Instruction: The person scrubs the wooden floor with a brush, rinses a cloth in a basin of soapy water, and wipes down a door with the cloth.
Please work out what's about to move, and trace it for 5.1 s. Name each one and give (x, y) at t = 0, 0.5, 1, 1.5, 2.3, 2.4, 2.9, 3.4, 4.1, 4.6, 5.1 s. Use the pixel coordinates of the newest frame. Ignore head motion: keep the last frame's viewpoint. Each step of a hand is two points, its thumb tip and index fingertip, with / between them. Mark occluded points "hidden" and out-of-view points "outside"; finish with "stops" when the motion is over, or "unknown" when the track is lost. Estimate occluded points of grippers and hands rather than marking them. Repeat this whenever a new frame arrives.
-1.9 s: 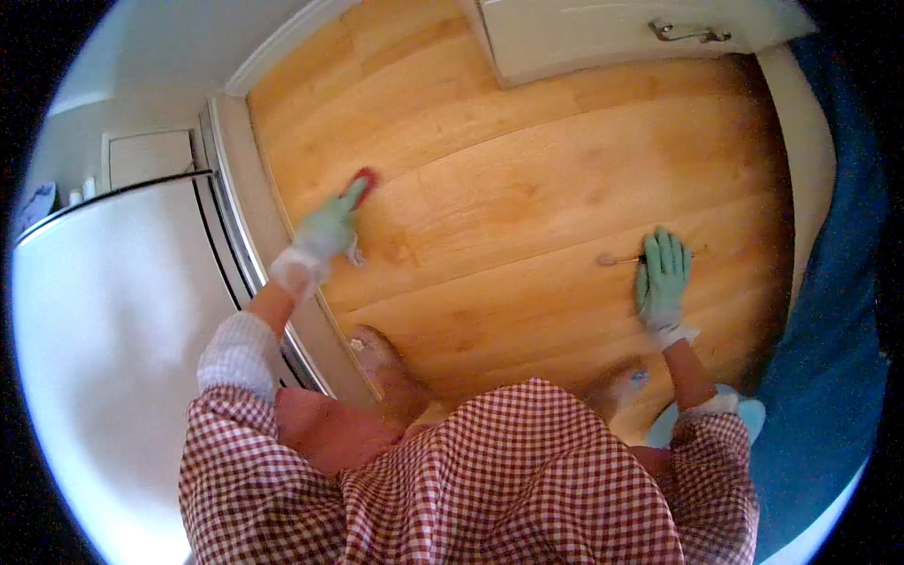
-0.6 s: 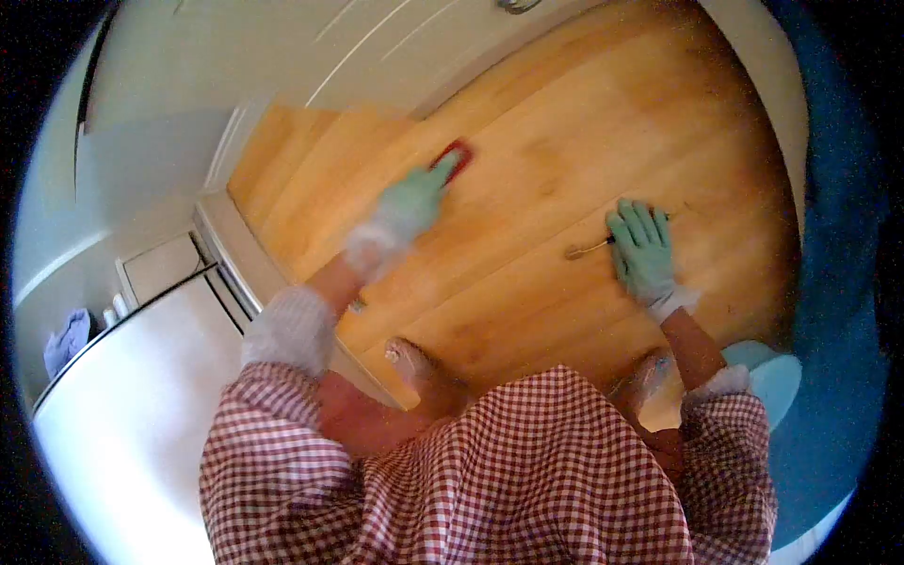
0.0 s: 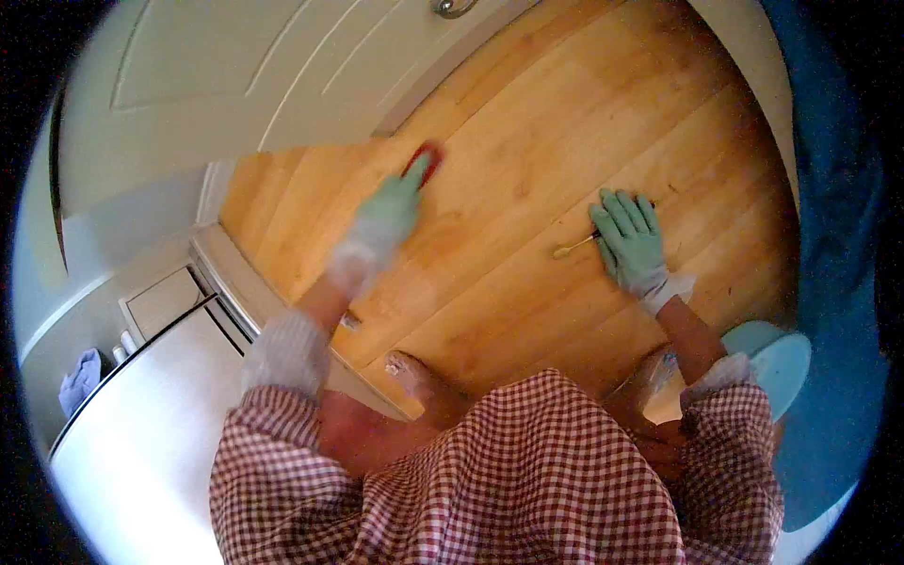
red scrubbing brush: (420, 168) (356, 228) (404, 173) (534, 59) (534, 51) (424, 144) (639, 7) (508, 92) (607, 17) (668, 97) (622, 33)
left hand: (414, 196)/(422, 161) (358, 252)/(364, 220) (397, 200)/(407, 162) (522, 81)/(536, 52) (518, 74)/(535, 47) (412, 174)/(429, 138) (587, 48)/(606, 19) (496, 121)/(507, 84) (594, 67)/(603, 54) (634, 112)/(638, 100) (615, 63)/(617, 55)

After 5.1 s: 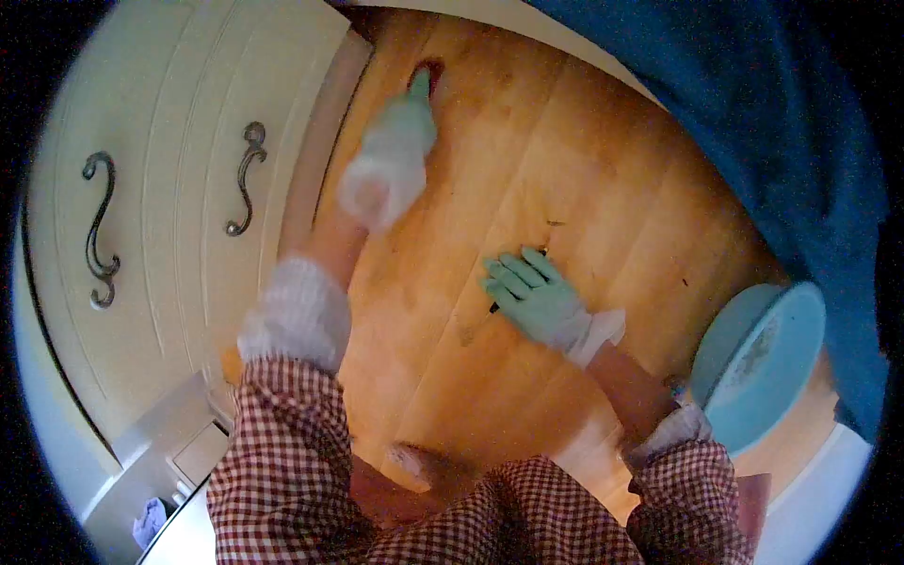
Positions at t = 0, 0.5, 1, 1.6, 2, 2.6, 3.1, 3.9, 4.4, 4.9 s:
red scrubbing brush: (422, 81) (383, 140) (390, 126) (399, 121) (396, 123) (391, 125) (387, 128) (516, 61) (468, 217) (494, 204)
black-handled toothbrush: (501, 302) (497, 306) (500, 305) (501, 302) (500, 303) (501, 300) (497, 299) (499, 291) stops
left hand: (431, 117)/(434, 104) (378, 160)/(382, 138) (373, 164)/(378, 133) (380, 157)/(392, 122) (428, 50)/(435, 35) (435, 59)/(437, 55) (369, 184)/(377, 150) (493, 114)/(514, 76) (453, 251)/(466, 214) (478, 243)/(494, 199)
right hand: (511, 303)/(492, 282) (506, 308)/(487, 287) (506, 308)/(489, 285) (508, 304)/(491, 282) (510, 305)/(492, 284) (508, 301)/(490, 280) (509, 304)/(490, 283) (507, 295)/(492, 275) (508, 282)/(495, 266) (504, 290)/(490, 272)

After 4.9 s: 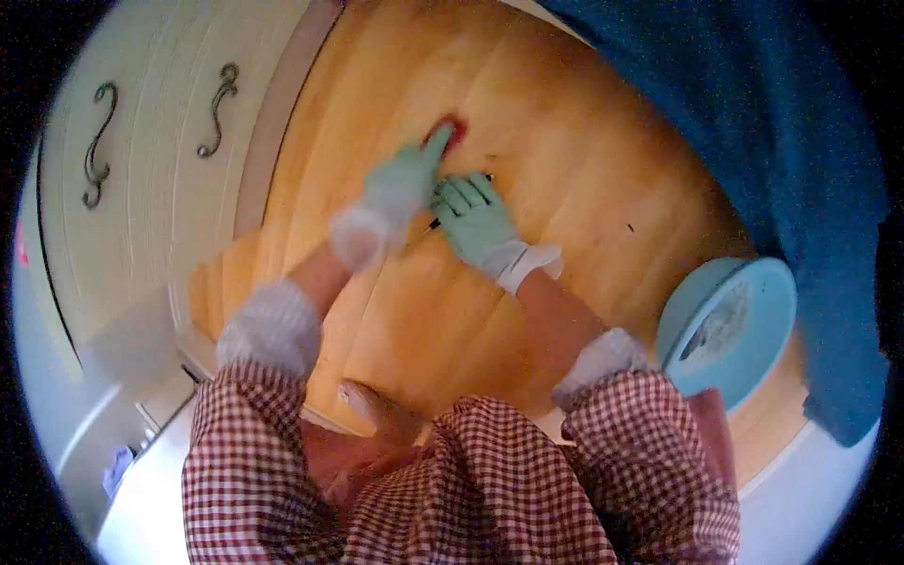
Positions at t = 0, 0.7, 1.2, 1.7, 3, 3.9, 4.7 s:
red scrubbing brush: (442, 138) (382, 195) (404, 186) (339, 351) (323, 381) (367, 270) (350, 324)
black-handled toothbrush: (441, 219) (493, 269) (498, 267) (505, 269) (501, 267) stops
left hand: (423, 175)/(443, 134) (380, 224)/(383, 189) (401, 215)/(409, 181) (344, 374)/(340, 348) (329, 396)/(324, 368) (373, 292)/(369, 263) (360, 357)/(343, 336)
right hand: (447, 225)/(433, 206) (499, 272)/(480, 255) (504, 268)/(479, 255) (512, 270)/(486, 256) (508, 269)/(481, 255) (511, 268)/(484, 254) (505, 263)/(483, 247)

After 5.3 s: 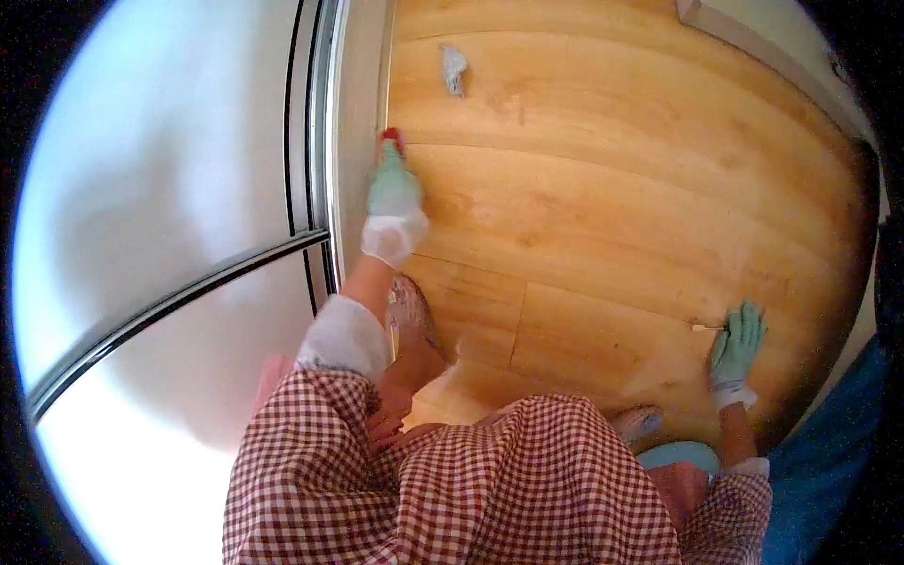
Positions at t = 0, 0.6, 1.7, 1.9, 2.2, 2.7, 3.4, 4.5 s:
red scrubbing brush: (391, 150) (395, 150) (387, 82) (458, 43) (435, 40) (527, 37) (505, 43) outside
black-handled toothbrush: (726, 328) (725, 331) (642, 298) (638, 294) (643, 290) (638, 293) (630, 298) (627, 272)
small crumpled grey rag: (453, 69) (453, 69) (453, 69) (478, 77) (393, 122) stops
left hand: (415, 175)/(398, 144) (413, 174)/(402, 144) (390, 105)/(382, 71) (464, 76)/(455, 48) (471, 59)/(463, 36) (527, 59)/(514, 40) (512, 86)/(507, 65) outside
right hand: (725, 331)/(735, 306) (725, 332)/(734, 307) (640, 302)/(647, 274) (638, 297)/(645, 269) (636, 294)/(644, 265) unknown

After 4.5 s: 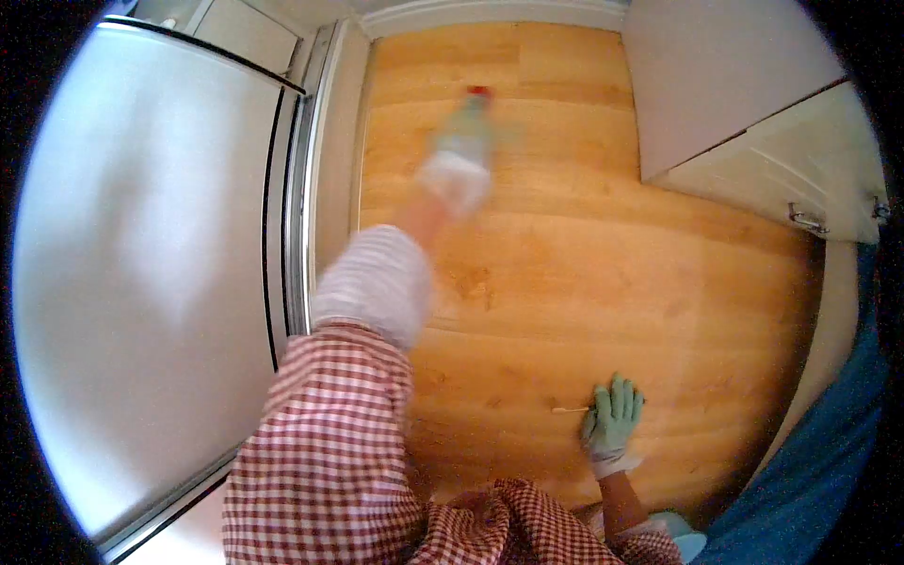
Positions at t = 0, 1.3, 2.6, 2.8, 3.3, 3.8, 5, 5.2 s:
red scrubbing brush: (476, 103) (401, 91) (445, 324) (399, 342) (410, 413) (466, 418) (520, 422) (479, 412)
black-handled toothbrush: (595, 408) (589, 406) (601, 397) (606, 399) (612, 423) (609, 428) (694, 479) (654, 507)
left hand: (482, 130)/(476, 109) (413, 126)/(408, 110) (453, 346)/(445, 323) (418, 363)/(405, 346) (426, 426)/(425, 411) (466, 440)/(460, 416) (529, 439)/(533, 419) (484, 425)/(485, 413)
right hand: (592, 411)/(601, 391) (587, 410)/(594, 392) (599, 400)/(608, 383) (604, 402)/(613, 386) (609, 426)/(625, 414) (605, 431)/(621, 417) (685, 481)/(686, 469) (644, 512)/(645, 498)

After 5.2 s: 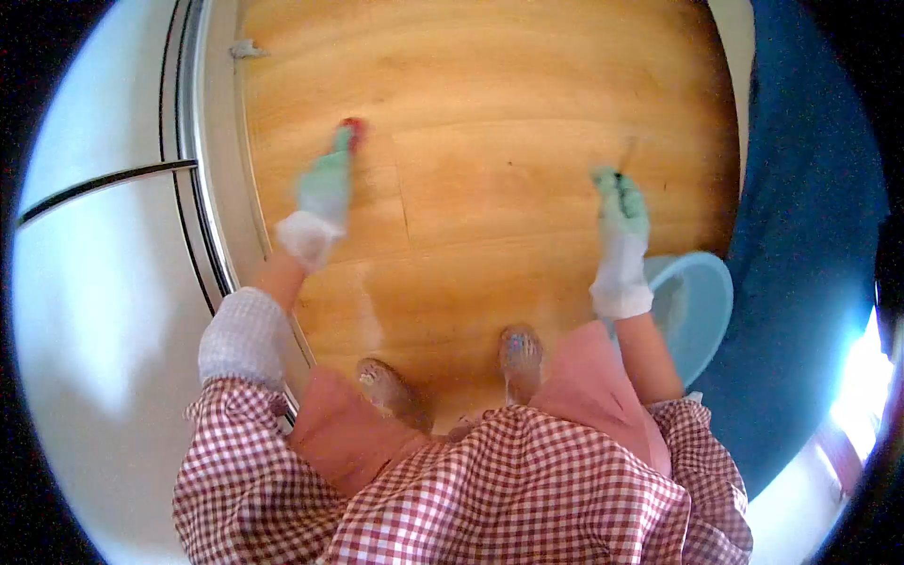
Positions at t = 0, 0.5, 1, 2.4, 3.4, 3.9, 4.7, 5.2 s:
red scrubbing brush: (349, 137) (445, 131) (635, 125) (624, 129) (391, 251) (387, 224) (391, 233) (407, 262)
black-handled toothbrush: (620, 174) (567, 275) (530, 287) stops
left hand: (355, 146)/(361, 148) (423, 145)/(444, 125) (615, 125)/(627, 119) (612, 134)/(617, 123) (378, 267)/(384, 234) (387, 253)/(378, 218) (388, 258)/(381, 228) (400, 284)/(401, 251)
right hand: (609, 180)/(600, 170) (563, 287)/(562, 285) (531, 292)/(534, 281) stops

